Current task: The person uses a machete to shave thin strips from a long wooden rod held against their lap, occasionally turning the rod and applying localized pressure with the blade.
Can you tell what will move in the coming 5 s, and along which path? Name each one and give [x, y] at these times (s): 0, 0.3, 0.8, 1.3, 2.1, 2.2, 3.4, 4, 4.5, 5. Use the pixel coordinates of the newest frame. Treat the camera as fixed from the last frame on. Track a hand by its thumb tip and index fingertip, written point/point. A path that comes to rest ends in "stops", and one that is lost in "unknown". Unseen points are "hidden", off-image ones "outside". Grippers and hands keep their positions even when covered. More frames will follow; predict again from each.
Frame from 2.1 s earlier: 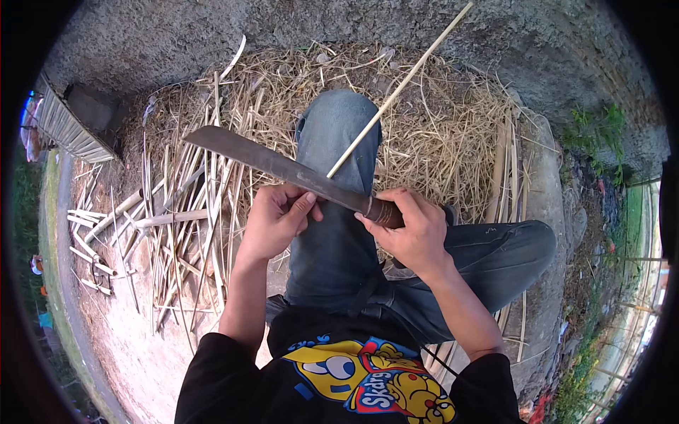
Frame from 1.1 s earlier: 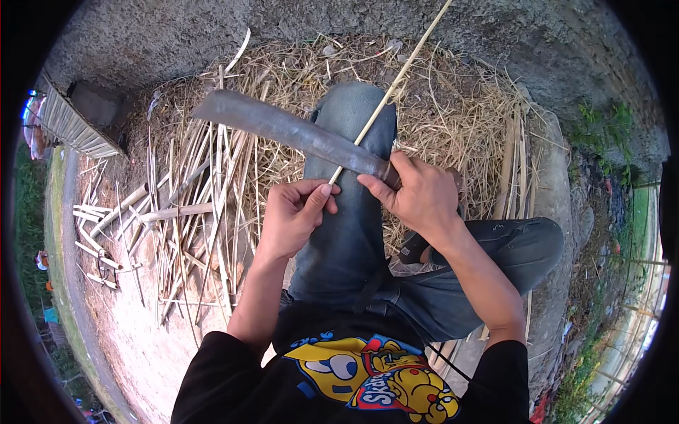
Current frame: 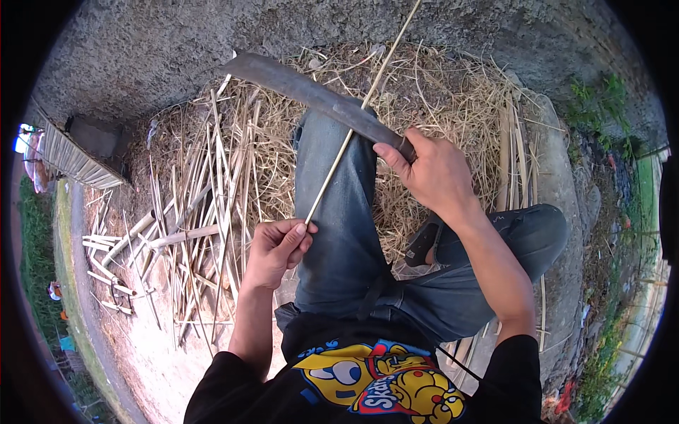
machete with wooden handle: [334, 105] [363, 77] [307, 176] [313, 158] [343, 110] [325, 136] [357, 96] [415, 67] [408, 72] [473, 57]
long thin pale bamboo rod: [341, 155] [331, 171] [338, 167] [333, 166] [338, 170] [339, 170] [335, 173] [323, 182] stops
left hand: [302, 222]/[314, 228] [286, 244]/[297, 248] [289, 236]/[294, 231] [282, 243]/[286, 237] [279, 243]/[279, 234] [280, 241]/[280, 232] [282, 241]/[281, 232] [265, 249]/[265, 242] [269, 246]/[270, 238] [254, 254]/[252, 249]
right hand: [376, 149]/[410, 150] [398, 120]/[429, 131] [347, 200]/[384, 179] [355, 184]/[391, 165] [395, 145]/[421, 150] [374, 169]/[405, 163] [403, 146]/[429, 152] [423, 122]/[444, 141] [416, 126]/[436, 143] [469, 97]/[476, 125]

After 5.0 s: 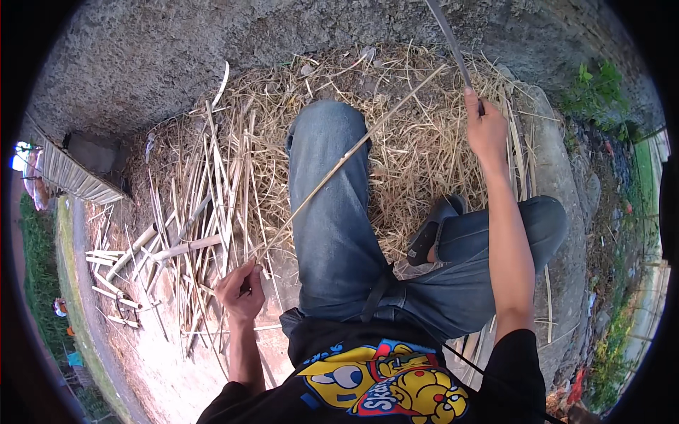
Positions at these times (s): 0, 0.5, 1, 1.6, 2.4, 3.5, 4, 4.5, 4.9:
machete with wooden handle: [457, 53] [376, 80] [307, 163] [364, 82] [330, 122] [410, 61] [443, 59] [460, 61] [386, 73]
left hand: [254, 263]/[253, 258] [268, 248]/[269, 244] [291, 229]/[287, 233] [280, 241]/[277, 230] [272, 246]/[270, 235] [263, 250]/[263, 236] [256, 254]/[257, 241] [260, 249]/[262, 234] [258, 250]/[257, 238]
right hand: [455, 94]/[465, 120] [408, 129]/[425, 149] [361, 188]/[386, 167] [388, 138]/[412, 137] [382, 142]/[408, 133] [428, 100]/[445, 109] [447, 96]/[462, 113] [465, 98]/[458, 117] [418, 115]/[436, 124]

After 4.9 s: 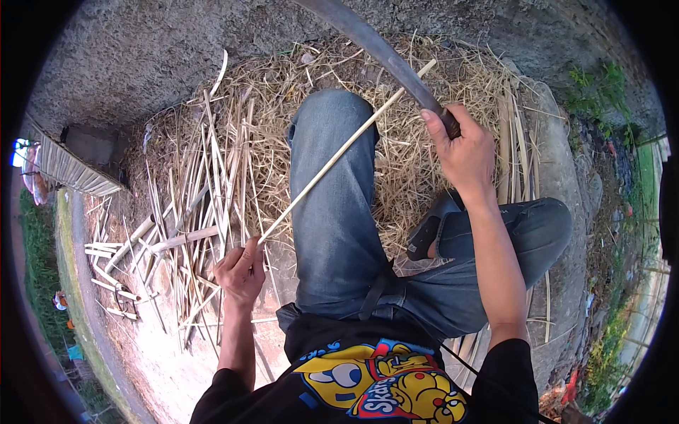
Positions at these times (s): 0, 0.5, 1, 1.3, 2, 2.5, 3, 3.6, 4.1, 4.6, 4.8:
machete with wooden handle: [395, 64] [420, 64] [476, 57] [379, 86] [324, 135] [329, 129] [349, 104] [512, 48] [394, 69] [373, 85] [454, 53]
long thin pale bamboo rod: [318, 176] [329, 179] [316, 185] [317, 183] [332, 171] [335, 170] [338, 174] [326, 173] [327, 177] stops
left hand: [256, 243]/[255, 231] [257, 241]/[258, 229] [249, 249]/[250, 239] [250, 243]/[252, 231] [275, 234]/[273, 221] [280, 231]/[279, 220] [280, 234]/[275, 227] [268, 241]/[264, 236] [272, 237]/[268, 238] stops
right hand: [427, 109]/[444, 119] [440, 112]/[453, 118] [478, 96]/[472, 111] [416, 124]/[438, 127] [370, 176]/[395, 158] [371, 173]/[397, 160] [388, 150]/[412, 144] [512, 86]/[499, 102] [419, 115]/[441, 115] [413, 119]/[436, 118] [453, 93]/[464, 105]

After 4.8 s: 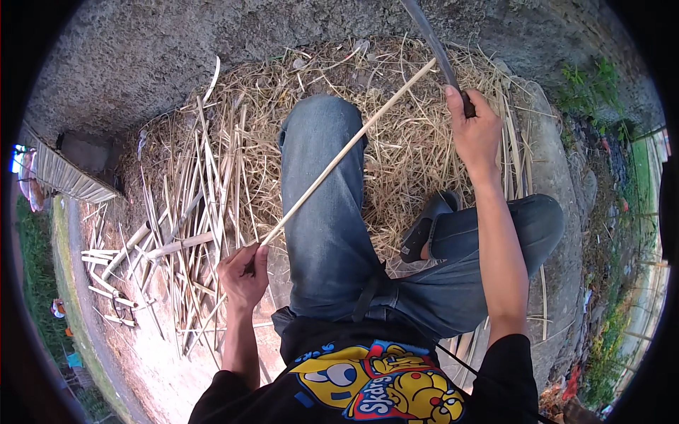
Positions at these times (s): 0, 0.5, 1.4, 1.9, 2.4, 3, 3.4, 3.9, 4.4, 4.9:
machete with wooden handle: [439, 53] [400, 66] [370, 74] [448, 48] [486, 40] [618, 66] [566, 32] outside [443, 2] [527, 7]
long thin pale bamboo rod: [317, 182] [320, 183] [315, 183] [312, 185] [328, 151] [389, 2] [414, 34] [401, 32] [386, 37] [390, 45]
left hand: [262, 242]/[259, 244] [265, 241]/[262, 243] [265, 243]/[263, 249] [256, 245]/[256, 249] [257, 214]/[253, 214] [354, 11]/[344, 6] [452, 36]/[451, 26] [409, 32]/[409, 42] [391, 35]/[391, 45] [391, 43]/[393, 59]
right hand: [438, 93]/[451, 105] [412, 106]/[429, 116] [404, 110]/[421, 117] [454, 80]/[462, 96] [480, 68]/[475, 82] [559, 26]/[572, 39] [508, 29]/[521, 41] [485, 47]/[489, 65] [470, 43]/[485, 54] [530, 47]/[521, 63]

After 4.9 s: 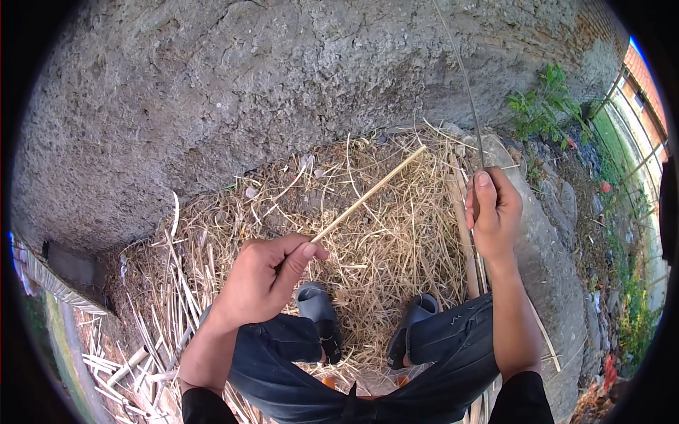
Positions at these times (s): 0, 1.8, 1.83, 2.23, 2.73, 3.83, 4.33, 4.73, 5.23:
machete with wooden handle: [471, 104] [494, 135] [498, 136] [469, 136] [480, 136] [263, 327] [258, 356] [267, 330] [283, 318]
long thin pale bamboo rod: [313, 242] [340, 270] [341, 270] [341, 267] [334, 266] [277, 344] [280, 376] [288, 358] [305, 361]
left hand: [312, 245]/[320, 253] [341, 271]/[345, 284] [343, 272]/[346, 285] [361, 261]/[348, 263] [358, 258]/[348, 263] [272, 334]/[290, 334] [283, 366]/[292, 368] [290, 345]/[300, 356] [304, 349]/[320, 350]
right hand: [479, 169]/[469, 187] [432, 215]/[457, 194] [433, 215]/[459, 191] [415, 230]/[443, 205] [417, 225]/[444, 206] [312, 349]/[341, 314] [305, 385]/[340, 358] [306, 358]/[347, 333] [312, 346]/[358, 323]

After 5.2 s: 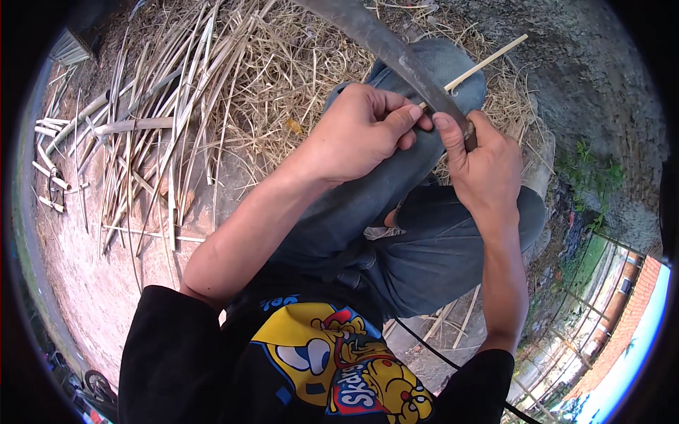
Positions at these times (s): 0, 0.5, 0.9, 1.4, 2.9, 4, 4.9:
machete with wooden handle: [408, 66] [496, 41] [471, 49] [470, 53] [395, 68] [479, 9] [545, 36]
long thin pale bamboo rod: [395, 126] [387, 127] [388, 120] [346, 124] [400, 119] [399, 117] [381, 125]
left hand: [420, 108]/[425, 125] [413, 113]/[415, 133] [409, 108]/[414, 126] [306, 144]/[322, 154] [392, 131]/[390, 132] [378, 136]/[376, 139] [357, 149]/[356, 152]
right hand: [435, 112]/[469, 133] [496, 72]/[512, 109] [497, 89]/[499, 128] [480, 96]/[497, 132] [421, 123]/[461, 140] [498, 52]/[511, 93] [548, 77]/[529, 106]

